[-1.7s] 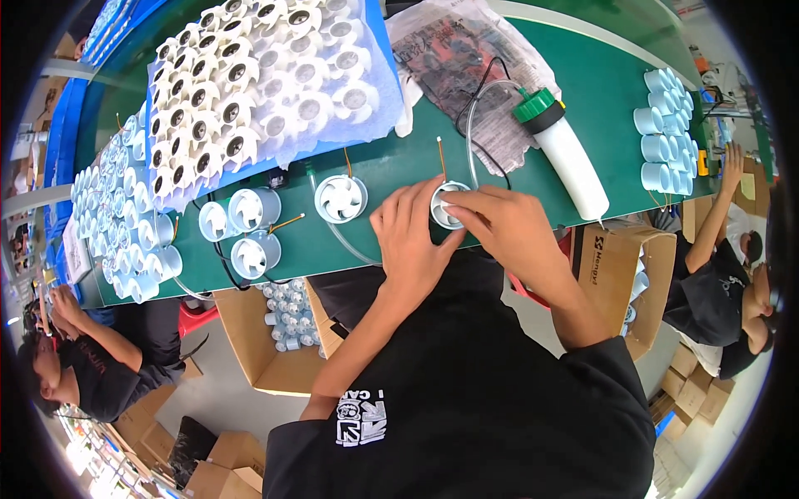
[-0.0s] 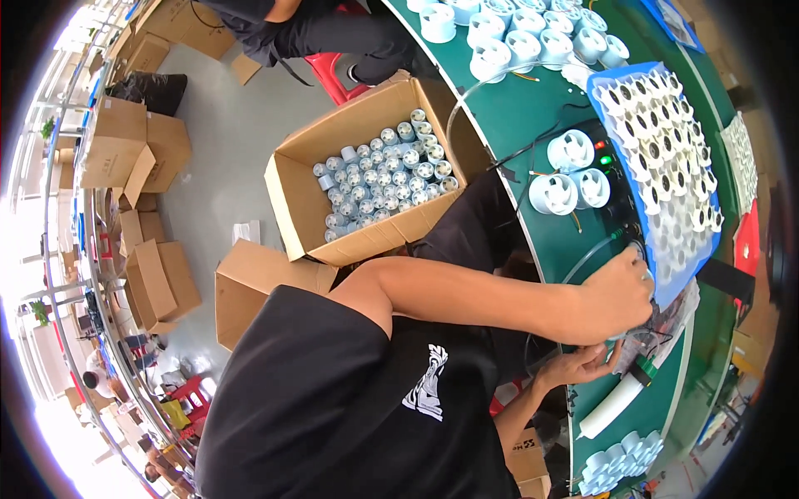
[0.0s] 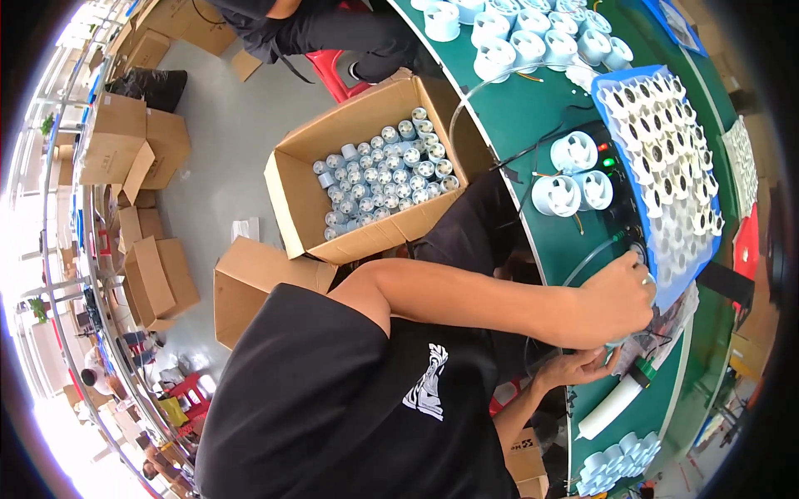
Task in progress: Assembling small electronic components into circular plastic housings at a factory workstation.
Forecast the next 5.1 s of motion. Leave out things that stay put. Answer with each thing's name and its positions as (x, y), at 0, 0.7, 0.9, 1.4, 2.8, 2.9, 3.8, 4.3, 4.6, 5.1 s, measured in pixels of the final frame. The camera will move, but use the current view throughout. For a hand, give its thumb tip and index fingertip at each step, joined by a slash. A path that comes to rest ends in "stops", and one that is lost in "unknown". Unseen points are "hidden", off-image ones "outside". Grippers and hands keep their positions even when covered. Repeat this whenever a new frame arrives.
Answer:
light blue housing with white fan: (613, 346) (374, 207) (362, 192) (373, 183) (384, 190) (379, 186) hidden hidden hidden hidden
left hand: (614, 320)/(617, 310) (364, 204)/(359, 203) (355, 194)/(349, 199) (368, 189)/(363, 195) (379, 198)/(378, 202) (376, 193)/(376, 197) (388, 177)/(388, 180) (553, 183)/(569, 162) (543, 162)/(558, 160) (549, 161)/(545, 145)
right hand: (602, 347)/(618, 344) (599, 329)/(611, 322) (599, 332)/(607, 323) (599, 340)/(602, 331) (599, 353)/(608, 356) (599, 353)/(607, 355) (582, 330)/(586, 318) (566, 312)/(570, 300) stops

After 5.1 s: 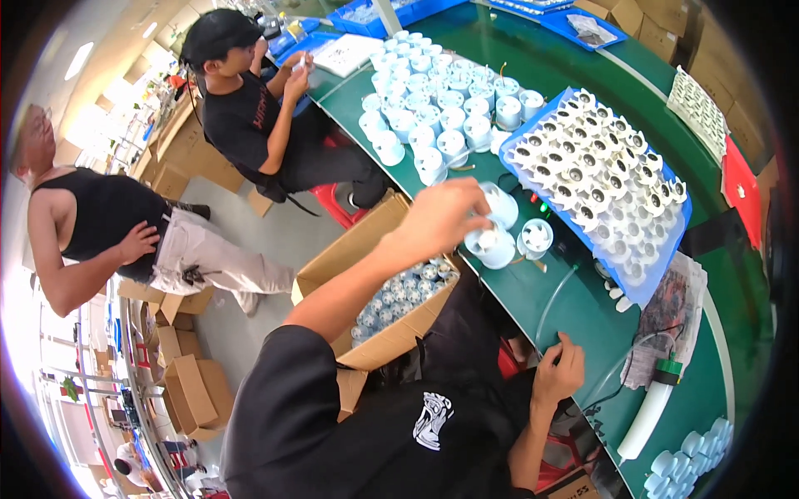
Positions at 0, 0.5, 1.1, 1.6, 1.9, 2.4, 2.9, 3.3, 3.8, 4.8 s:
light blue housing with white fan: (491, 245) (367, 303) (376, 283) (379, 280) hidden hidden hidden hidden hidden hidden
light blue housing with white fan: (534, 238) (534, 238) (534, 238) (534, 238) (534, 238) (534, 238) (551, 241) (486, 256) (395, 252) hidden
left hand: (481, 228)/(474, 217) (357, 302)/(352, 305) (375, 286)/(367, 292) (371, 279)/(369, 284) (368, 275)/(373, 280) (397, 244)/(398, 234) (546, 267)/(544, 228) (493, 286)/(476, 234) (406, 250)/(389, 251) (392, 248)/(397, 263)
right hand: (562, 345)/(561, 335) (540, 339)/(534, 326) (492, 298)/(481, 285) (488, 306)/(494, 304) (484, 304)/(485, 299) (487, 297)/(478, 289) (511, 296)/(513, 292) (502, 315)/(503, 308) (481, 305)/(495, 315) (464, 293)/(463, 294)

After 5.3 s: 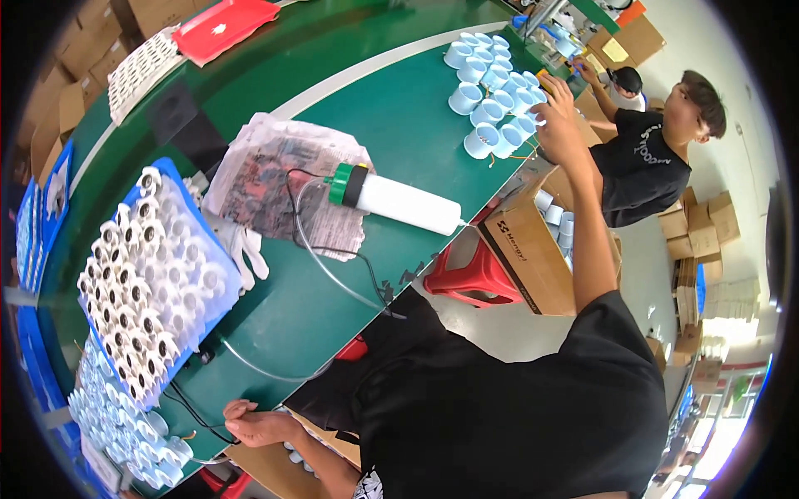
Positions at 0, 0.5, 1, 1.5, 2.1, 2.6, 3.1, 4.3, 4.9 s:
light blue housing with motor: hidden hidden hidden hidden hidden (521, 126) (507, 147) (391, 93) (269, 336)
light blue housing with motor: hidden hidden hidden hidden hidden hidden hidden (455, 122) (375, 140)
light blue housing with motor: hidden hidden hidden hidden hidden hidden hidden (453, 148) (401, 185)
light blue housing with motor: hidden hidden hidden hidden hidden hidden hidden (448, 173) (416, 238)
right hand: (533, 130)/(525, 115) (518, 140)/(514, 124) (498, 129)/(509, 144) (485, 145)/(497, 145) (523, 131)/(526, 98) (528, 126)/(538, 132) (517, 148)/(519, 151) (462, 158)/(473, 153) (439, 199)/(434, 185)

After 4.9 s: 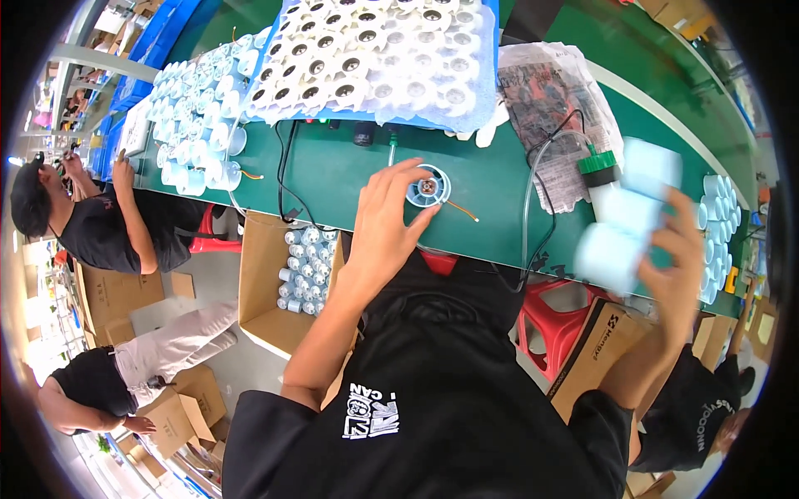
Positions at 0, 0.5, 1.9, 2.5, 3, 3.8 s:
light blue housing with motor: (427, 186) (415, 177) (420, 156) stops
light blue housing with motor: (649, 168) (470, 149) stops
light blue housing with motor: (628, 213) (462, 190) (465, 201) stops
light blue housing with motor: (608, 257) (440, 229) (411, 203) stops
light blue housing with motor: hidden hidden hidden hidden (704, 206) (557, 175)
light blue housing with motor: hidden hidden (691, 209) (691, 209) (684, 206) (547, 222)
left hand: (432, 213)/(426, 182) (424, 208)/(408, 155) (335, 192)/(348, 175) (370, 204)/(363, 185) (459, 226)/(459, 211) (456, 229)/(452, 215)
right hand: (640, 254)/(647, 242) (451, 216)/(463, 198) (712, 246)/(718, 245) (699, 211)/(703, 216) (692, 213)/(705, 206) (572, 217)/(577, 199)

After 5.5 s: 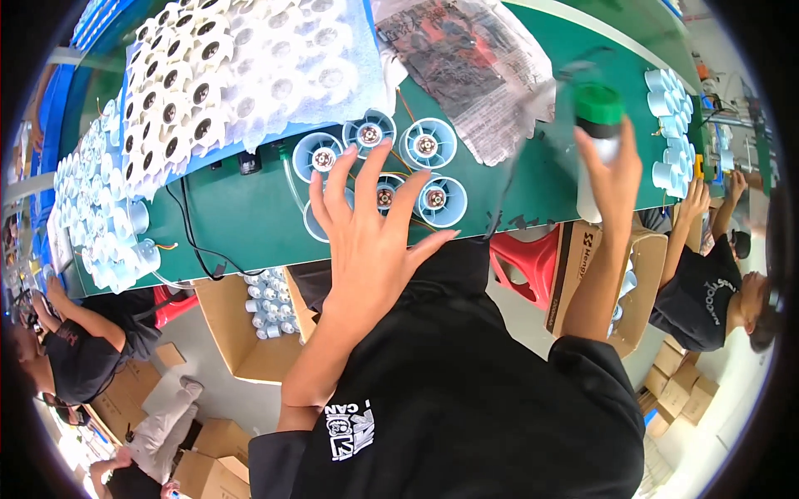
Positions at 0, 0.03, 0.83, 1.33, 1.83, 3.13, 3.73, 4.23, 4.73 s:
light blue housing with motor: (428, 143) (428, 143) (428, 143) (428, 143) (428, 143) (427, 146) (428, 145) (417, 147) (404, 150)
light blue housing with motor: (439, 200) (439, 200) (447, 198) (449, 198) (449, 197) (459, 202) stops
white glue dispenser with green cap: (598, 152) (605, 153) (588, 186) (571, 181) (567, 190) (570, 133) (569, 132) (565, 132) (587, 179)
left hand: (438, 234)/(422, 182) (438, 233)/(423, 182) (442, 229)/(430, 178) (443, 229)/(429, 178) (442, 228)/(428, 177) (445, 231)/(434, 170) (446, 228)/(432, 167) unknown
right hand: (576, 130)/(604, 110) (595, 135)/(616, 117) (709, 245)/(651, 96) (704, 245)/(604, 119) (692, 275)/(607, 131) (699, 191)/(601, 70) (701, 191)/(589, 76) (702, 197)/(590, 76) (713, 251)/(650, 108)

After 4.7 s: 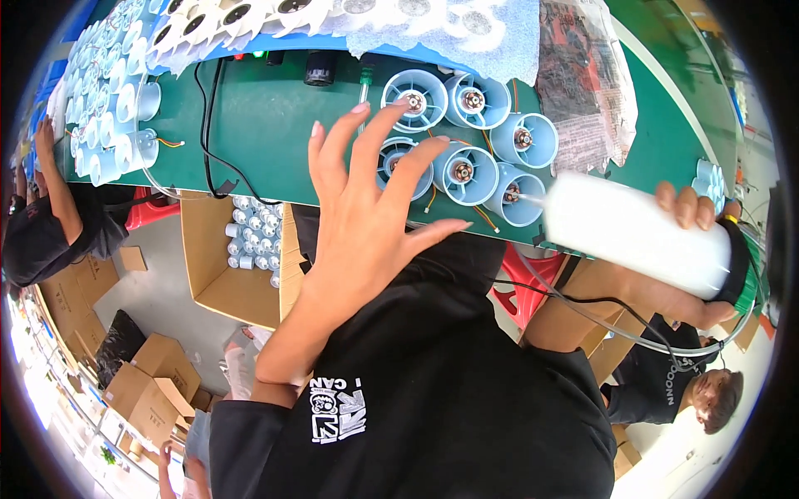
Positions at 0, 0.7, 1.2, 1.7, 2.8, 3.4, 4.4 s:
light blue housing with motor: (467, 173) (463, 172) (470, 173) (494, 132) (494, 132) (494, 132) hidden
white glue dispenser with green cap: (648, 238) (608, 209) (613, 214) (624, 211) (570, 196) stops
left hand: (446, 224)/(444, 149) (448, 205)/(449, 153) (450, 204)/(455, 153) (451, 210)/(438, 136) (419, 197)/(387, 143) unknown
right hand: (716, 343)/(726, 215) (696, 325)/(705, 158) (696, 333)/(712, 164) (706, 327)/(706, 177) (683, 334)/(679, 137) (689, 333)/(637, 158) (676, 335)/(671, 143)

